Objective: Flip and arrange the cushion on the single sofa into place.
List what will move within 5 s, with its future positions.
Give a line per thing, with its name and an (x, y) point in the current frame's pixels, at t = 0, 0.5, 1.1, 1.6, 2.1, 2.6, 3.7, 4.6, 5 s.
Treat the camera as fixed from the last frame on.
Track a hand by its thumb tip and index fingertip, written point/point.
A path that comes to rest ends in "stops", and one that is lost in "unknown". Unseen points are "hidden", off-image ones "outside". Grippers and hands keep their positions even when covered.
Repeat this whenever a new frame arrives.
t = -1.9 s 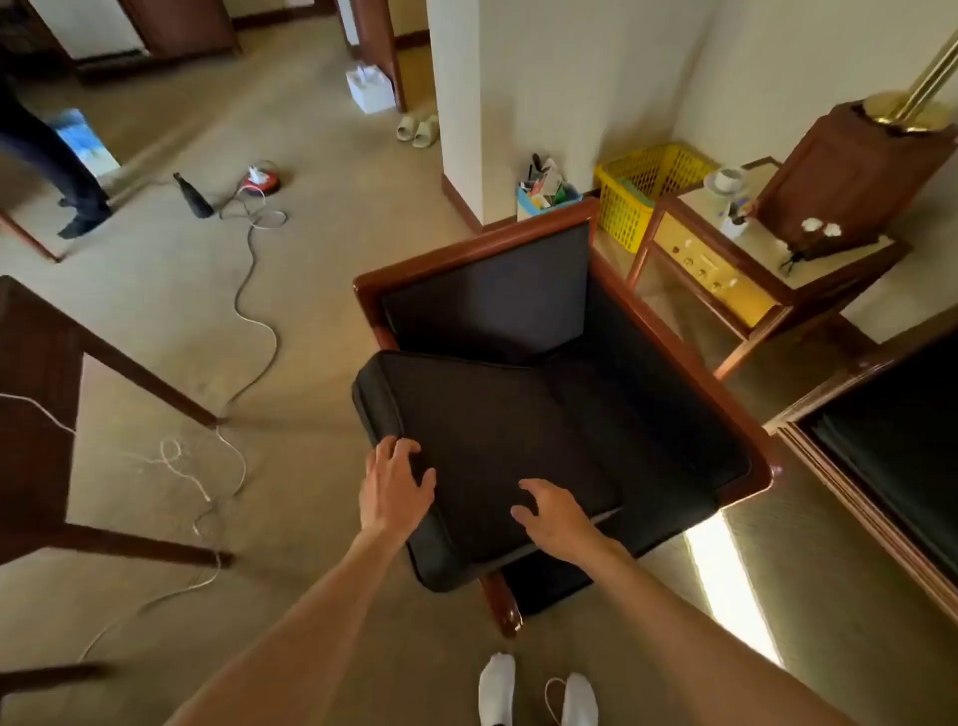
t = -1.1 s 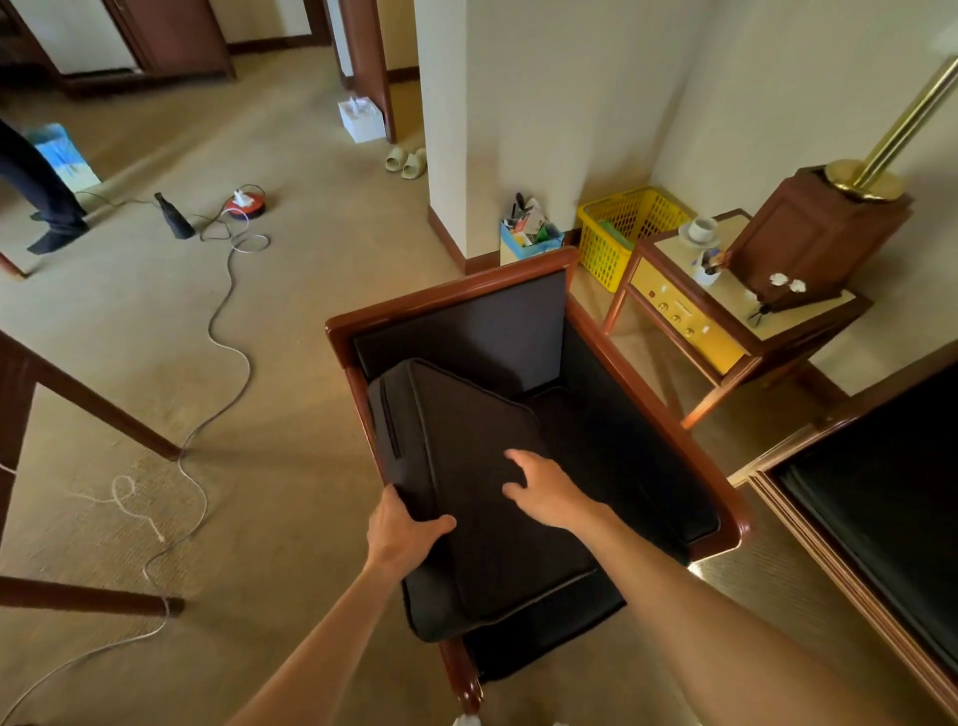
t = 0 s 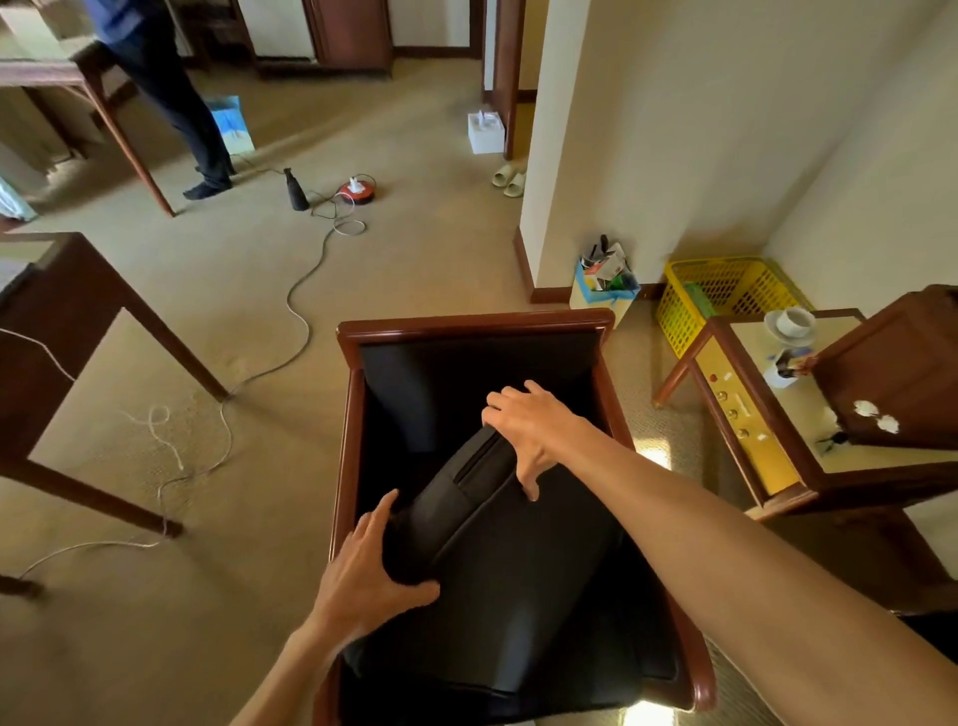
black box cushion: (486, 566) (492, 504) (478, 513) (591, 509) (576, 512) (577, 507) (504, 474) (494, 413) (490, 404)
left hand: (441, 596)/(399, 488) (417, 505)/(442, 411) (371, 538)/(349, 460) (608, 508)/(602, 420) (517, 536)/(518, 436) (495, 531)/(494, 449) (478, 509)/(482, 432) (451, 446)/(451, 393) (451, 433)/(448, 384)
right hand: (528, 497)/(492, 423) (584, 506)/(578, 438) (476, 531)/(459, 439) (685, 551)/(674, 465) (636, 514)/(605, 429) (559, 508)/(561, 449) (571, 513)/(559, 439) (569, 449)/(559, 394) (568, 425)/(553, 378)

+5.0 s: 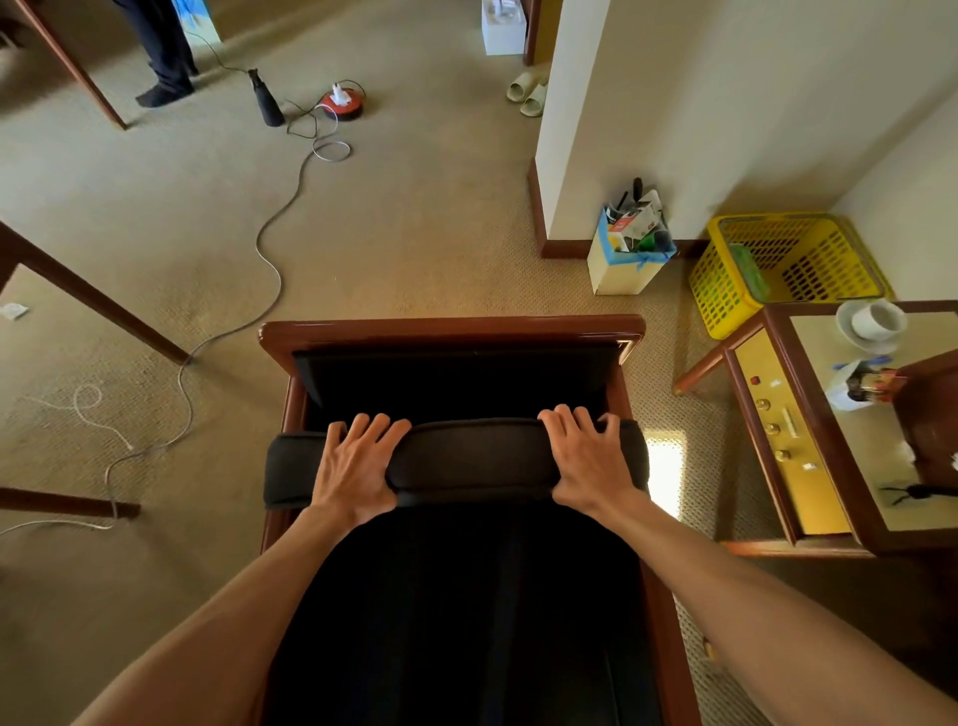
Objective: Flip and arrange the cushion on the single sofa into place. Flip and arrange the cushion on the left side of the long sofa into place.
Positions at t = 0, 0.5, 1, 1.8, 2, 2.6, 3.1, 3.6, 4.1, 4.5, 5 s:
black box cushion: (457, 466) (460, 433) (459, 422) (457, 424) (453, 428) (475, 587) (475, 587) hidden hidden hidden hidden
left hand: (401, 505)/(401, 430) (398, 464)/(380, 383) (405, 423)/(395, 360) (389, 447)/(372, 364) (343, 454)/(318, 367) (428, 221)/(401, 194) unknown
right hand: (565, 496)/(550, 426) (553, 456)/(560, 379) (546, 432)/(559, 361) (526, 416)/(548, 363) (539, 416)/(579, 363) (648, 266)/(649, 215) unknown

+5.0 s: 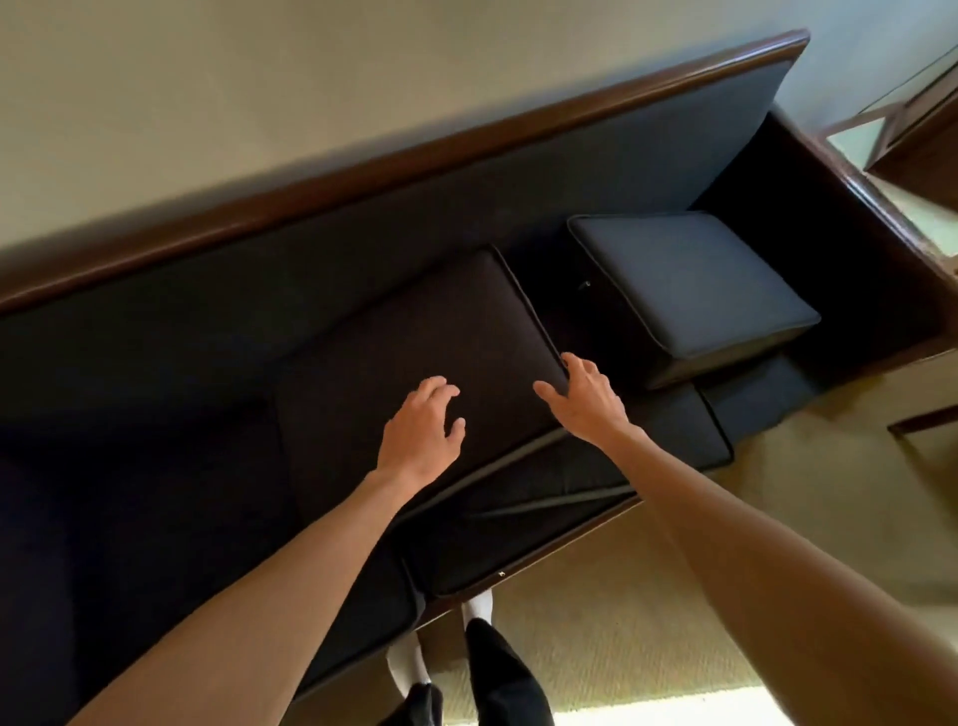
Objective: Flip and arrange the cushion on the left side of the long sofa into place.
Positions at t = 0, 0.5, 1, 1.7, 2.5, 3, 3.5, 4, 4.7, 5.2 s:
dark piped back cushion: (419, 382) (429, 391) (384, 400) (293, 400) (175, 462) (217, 436) (255, 431) (200, 457) (141, 429) (128, 388)
left hand: (463, 419)/(456, 390) (504, 469)/(485, 413) (461, 494)/(422, 402) (284, 462)/(211, 373) (90, 500)/(37, 398) (176, 464)/(116, 380) (202, 472)/(156, 375) (74, 508)/(64, 405) (10, 497)/outside outside
right hand: (535, 382)/(566, 353) (549, 387)/(581, 391) (481, 360)/(527, 351) (340, 383)/(295, 289) (209, 391)/(138, 269) (292, 367)/(237, 255) (291, 423)/(252, 328) (208, 462)/(166, 377) (147, 446)/(107, 365) (149, 387)/(107, 312)

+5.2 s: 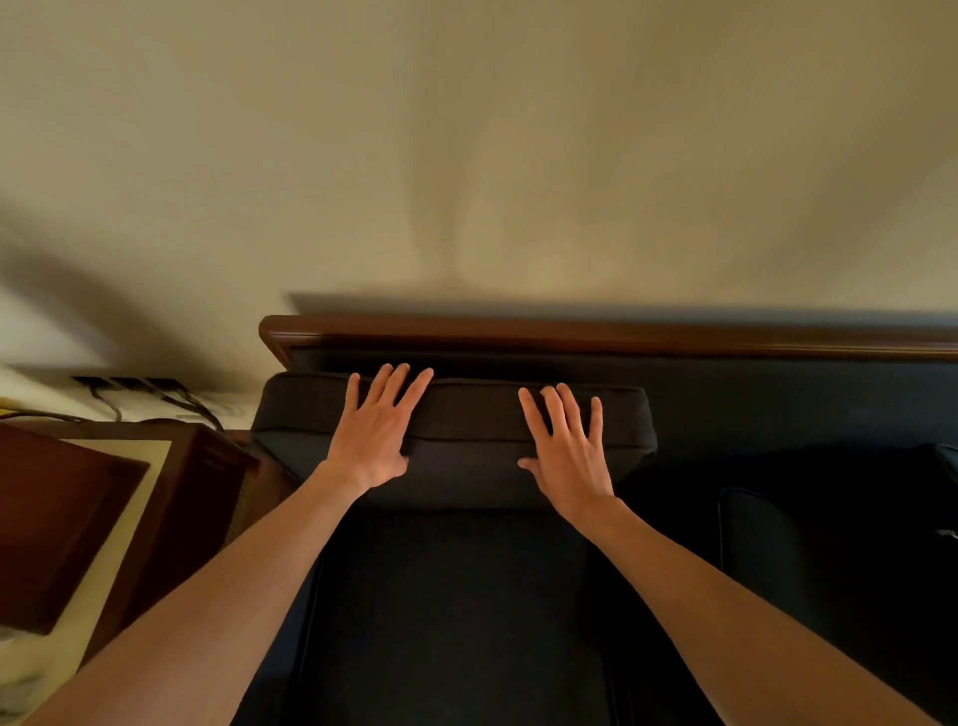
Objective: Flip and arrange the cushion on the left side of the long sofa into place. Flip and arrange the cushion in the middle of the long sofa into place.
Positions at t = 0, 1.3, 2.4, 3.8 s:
dark piped back cushion: (457, 437) (453, 430) (449, 426) (427, 407)
left hand: (408, 456)/(424, 364) (408, 426)/(417, 345) (394, 441)/(371, 365) outside
right hand: (526, 471)/(532, 395) (535, 425)/(525, 362) (588, 418)/(582, 363) outside

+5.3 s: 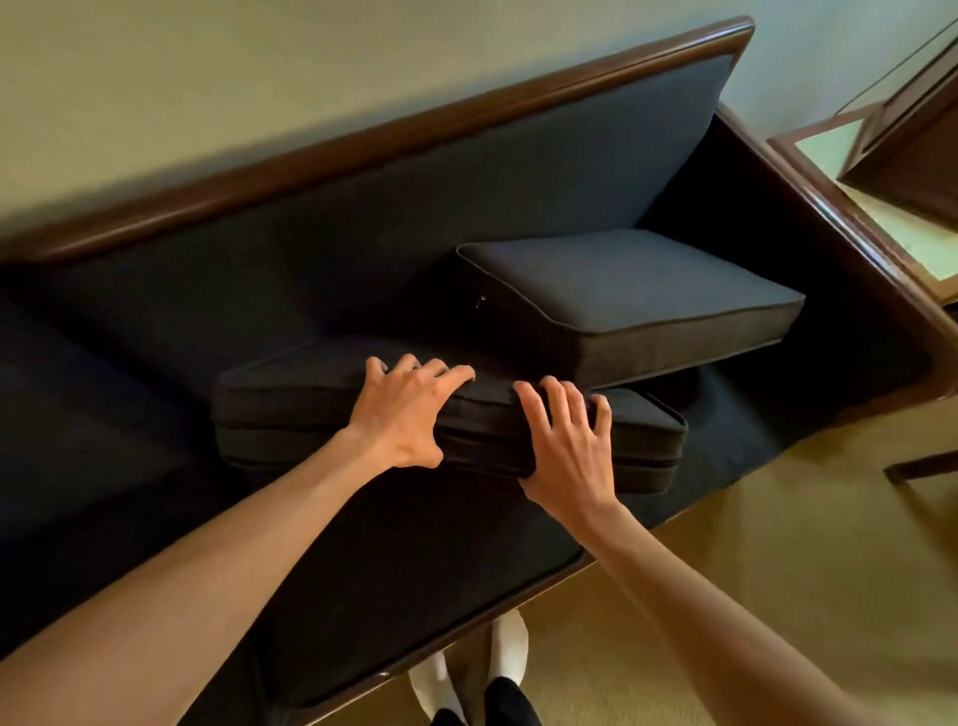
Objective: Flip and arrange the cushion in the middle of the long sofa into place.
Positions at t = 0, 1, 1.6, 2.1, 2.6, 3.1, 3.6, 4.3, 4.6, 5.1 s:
dark zippered back cushion: (449, 419) (415, 500) (397, 507) (243, 508) (255, 446) (311, 448) (283, 452) (146, 518) (100, 472) (267, 449)
left hand: (436, 452)/(470, 364) (328, 554)/(364, 423) (375, 573)/(397, 429) (138, 603)/(134, 382) outside (183, 511)/(142, 321) (290, 479)/(254, 302) outside outside (166, 523)/(99, 413)
right hand: (526, 491)/(526, 386) (483, 557)/(476, 426) (566, 571)/(572, 441) (359, 591)/(370, 384) (238, 427)/(223, 269) (394, 445)/(370, 273) (433, 432)/(460, 289) (286, 528)/(287, 356) (176, 481)/(159, 334) (252, 487)/(245, 373)

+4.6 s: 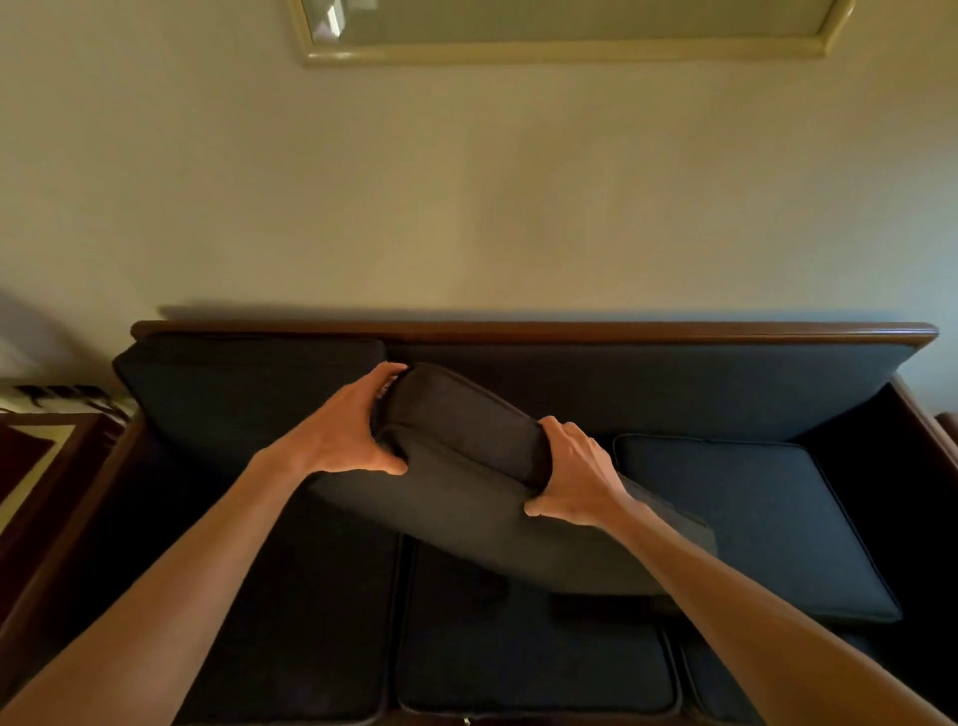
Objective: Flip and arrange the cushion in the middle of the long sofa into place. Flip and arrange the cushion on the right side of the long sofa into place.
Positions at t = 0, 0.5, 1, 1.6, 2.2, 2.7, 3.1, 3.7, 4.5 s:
dark zippered back cushion: (494, 486) (504, 522) (504, 477) (529, 442) (514, 438) (503, 432) (496, 426) (473, 411) (473, 411)
left hand: (411, 472)/(417, 376) (450, 520)/(439, 443) (465, 444)/(476, 391) (493, 402)/(505, 358) (473, 396)/(480, 347) (478, 389)/(478, 330) (488, 390)/(487, 340) (717, 376)/(705, 371) (845, 588)/(833, 568)
right hand: (524, 506)/(535, 433) (508, 523)/(519, 453) (578, 464)/(569, 402) (598, 427)/(593, 372) (572, 399)/(563, 346) (574, 384)/(567, 337) (579, 386)/(568, 339) (759, 401)/(740, 382) (875, 618)/(871, 625)

